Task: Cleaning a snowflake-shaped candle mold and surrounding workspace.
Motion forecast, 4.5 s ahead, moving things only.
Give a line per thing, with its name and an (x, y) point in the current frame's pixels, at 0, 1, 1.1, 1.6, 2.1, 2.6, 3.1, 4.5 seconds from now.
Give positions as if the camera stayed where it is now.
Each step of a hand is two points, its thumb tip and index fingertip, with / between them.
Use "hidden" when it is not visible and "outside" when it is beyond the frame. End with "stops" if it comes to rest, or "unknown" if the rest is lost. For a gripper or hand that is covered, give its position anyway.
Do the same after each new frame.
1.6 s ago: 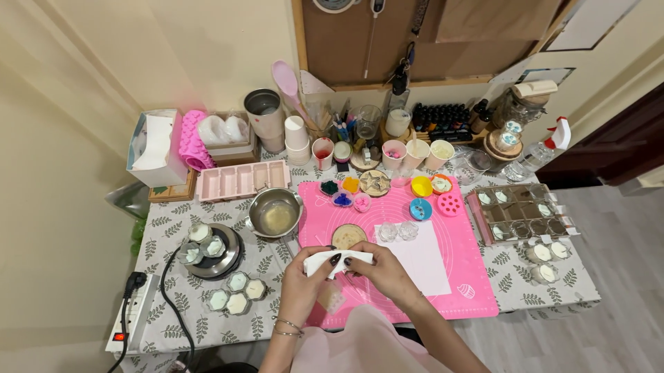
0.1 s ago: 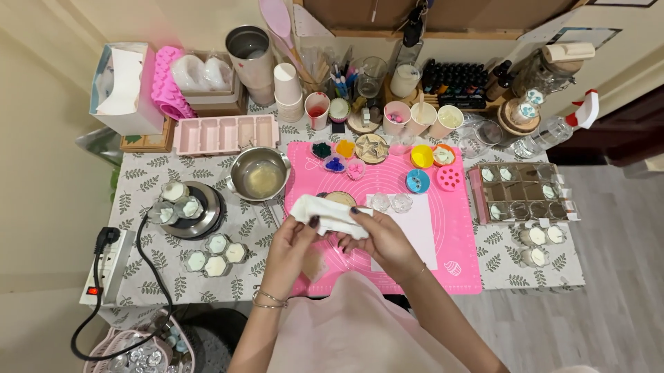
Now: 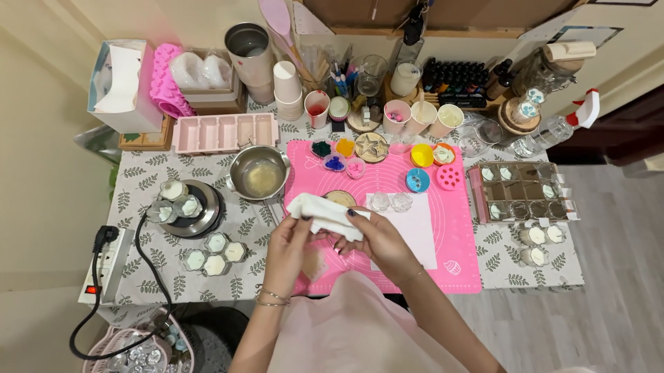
white paper tissue: (328, 214) (328, 221) (330, 222) (330, 232) (306, 221) (317, 247) (323, 262) (320, 246)
left hand: (311, 221)/(320, 214) (324, 220)/(307, 183) (319, 216)/(309, 188) (291, 230)/(293, 211) (276, 251)/(248, 197) (271, 242)/(278, 237) (252, 226)/(280, 208) (310, 249)/(313, 250)
right hand: (352, 215)/(338, 214) (348, 211)/(338, 194) (351, 212)/(341, 198) (356, 212)/(357, 192) (351, 230)/(346, 179) (355, 224)/(346, 216) (371, 236)/(355, 241) (347, 242)/(329, 229)

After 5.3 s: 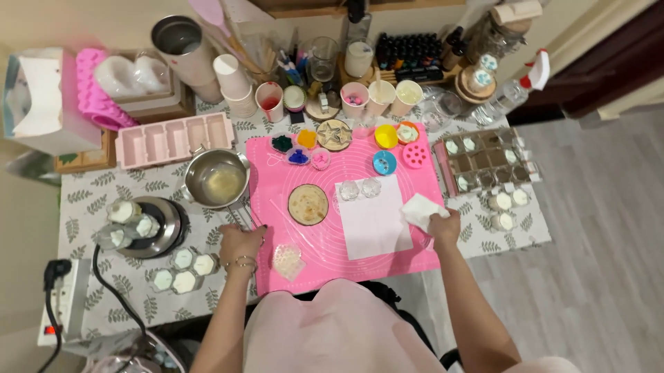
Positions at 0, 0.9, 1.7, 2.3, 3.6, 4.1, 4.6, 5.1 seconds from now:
clear snowflake mold: (287, 261) (287, 261) (287, 261) (287, 261) (287, 261) (285, 260) (279, 264) (305, 201)
small whitish dotted sheet: (287, 263) (287, 263) (287, 263) (287, 263) (287, 263) (285, 261) (279, 265) (305, 202)
thin small stick: hidden hidden (289, 215) (319, 49) hidden hidden hidden hidden
left hand: (267, 230)/(233, 231) (3, 372)/(1, 322) (144, 227)/(138, 214) (170, 222)/(170, 206) (244, 240)/(239, 222) (226, 254)/(216, 243) (217, 250)/(210, 236) (215, 257)/(213, 246)
right hand: (436, 216)/(446, 210) (319, 245)/(323, 241) (312, 237)/(317, 235) (324, 48)/(328, 60) (295, 261)/(299, 248) (289, 267)/(299, 244) (279, 271)/(290, 249) (301, 203)/(312, 189)

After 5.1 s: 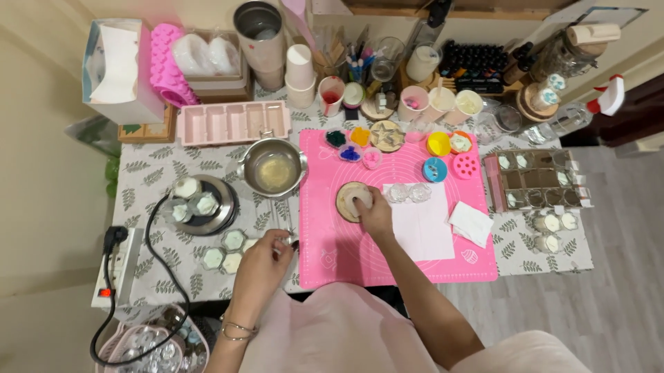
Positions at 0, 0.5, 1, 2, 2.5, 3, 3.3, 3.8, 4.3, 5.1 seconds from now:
left hand: (288, 246)/(285, 234) (250, 280)/(245, 272) (256, 268)/(249, 255) (152, 261)/(171, 250) (152, 250)/(172, 246) (154, 247)/(177, 242) (154, 247)/(176, 243) (167, 274)/(156, 252) (342, 210)/(327, 173) (374, 209)/(364, 189)
right hand: (356, 201)/(366, 189) (356, 203)/(369, 184) (357, 203)/(371, 183) (234, 196)/(243, 196) (244, 191)/(248, 205) (245, 194)/(241, 212) (246, 196)/(242, 213) (280, 221)/(278, 223) (429, 216)/(434, 210) (481, 226)/(478, 223)

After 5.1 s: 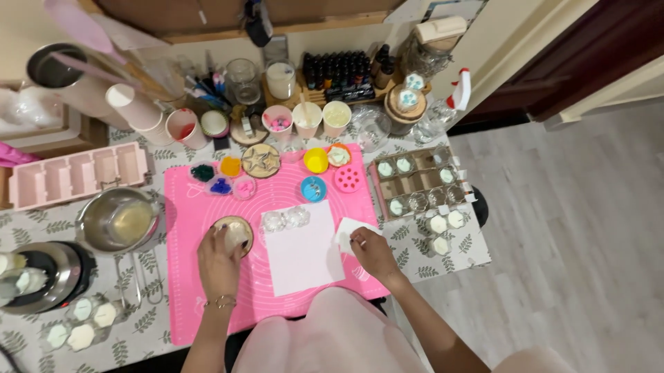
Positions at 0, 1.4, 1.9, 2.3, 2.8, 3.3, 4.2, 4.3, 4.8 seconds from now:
clear snowflake mold: (236, 237) hidden (362, 188) (446, 276) (439, 280) (428, 265) (328, 196) (332, 195) (338, 204)
clear spray bottle with red and white trigger: (440, 114) (469, 100) (485, 258) outside outside outside (393, 187) (394, 189) (391, 175)
left hand: (239, 246)/(223, 228) outside/(66, 130) (346, 165)/(380, 166) (456, 259)/(480, 274) (450, 271)/(470, 280) (433, 254)/(448, 255) (318, 174)/(345, 178) (321, 175)/(347, 179) (331, 184)/(351, 190)
right hand: (354, 242)/(354, 238) (494, 68)/(507, 63) (497, 235)/(500, 214) (433, 346)/(445, 336) (428, 362)/(433, 361) (428, 338)/(437, 326) (372, 174)/(383, 161) (370, 187)/(395, 171) (359, 236)/(367, 236)

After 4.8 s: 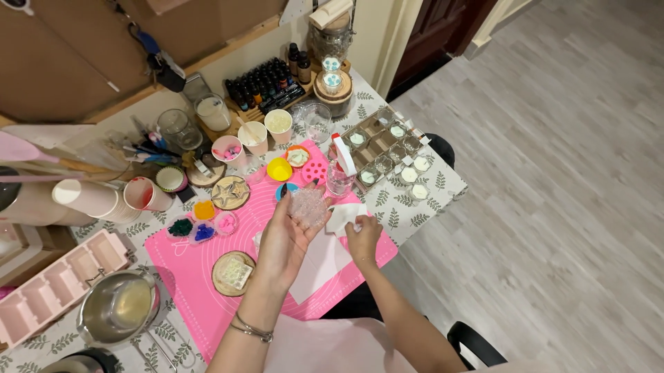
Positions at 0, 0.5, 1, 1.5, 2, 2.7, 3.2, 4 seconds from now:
white paper tissue: (345, 218) (341, 220) (309, 214) (332, 229) (316, 200) (308, 215) (339, 202) (332, 202)
clear snowflake mold: (308, 207) (308, 210) (314, 215) (321, 220) hidden hidden (309, 212) (294, 204)
left hand: (285, 194)/(308, 190) (285, 206)/(310, 194) (297, 213)/(311, 217) (297, 222)/(319, 199) (304, 222)/(335, 218) (303, 220)/(323, 213) (279, 212)/(304, 188) (270, 197)/(295, 170)
right hand: (350, 225)/(357, 222) (354, 219)/(355, 204) (315, 210)/(312, 199) (356, 200)/(350, 187) (325, 206)/(326, 200) (312, 221)/(307, 210) (359, 182)/(359, 168) (339, 192)/(342, 175)

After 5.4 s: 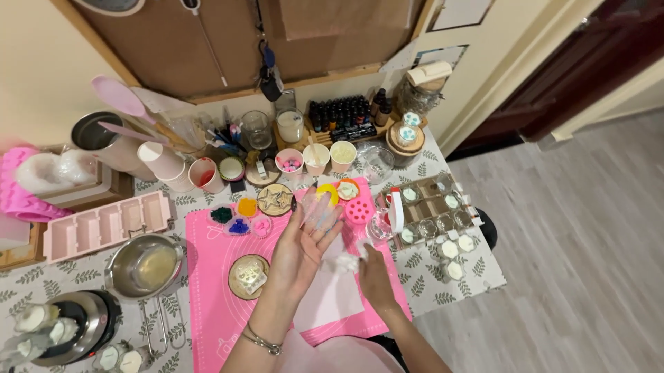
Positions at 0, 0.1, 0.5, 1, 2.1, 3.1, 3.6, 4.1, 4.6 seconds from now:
white paper tissue: (350, 259) (349, 259) (346, 274) stops
clear snowflake mold: (319, 211) (312, 209) (239, 221) (185, 225) (277, 215) (321, 238) (320, 245) (315, 248) (313, 241)
blue sculpting tool with white tips: hidden hidden hidden hidden (326, 211) (389, 248) (382, 269) (387, 267) (387, 238)
left hand: (295, 206)/(312, 190) (286, 205)/(308, 192) (206, 223)/(230, 198) (152, 230)/(182, 204) (249, 211)/(279, 197) (301, 239)/(323, 215) (301, 247)/(321, 219) (294, 249)/(317, 220) (295, 244)/(311, 217)
right hand: (364, 260)/(365, 245) (357, 264)/(366, 243) (288, 193)/(290, 180) (240, 131)/(235, 118) (376, 188)/(364, 181) (359, 237)/(350, 231) (348, 251)/(341, 245) (354, 251)/(344, 248) (363, 229)/(348, 231)

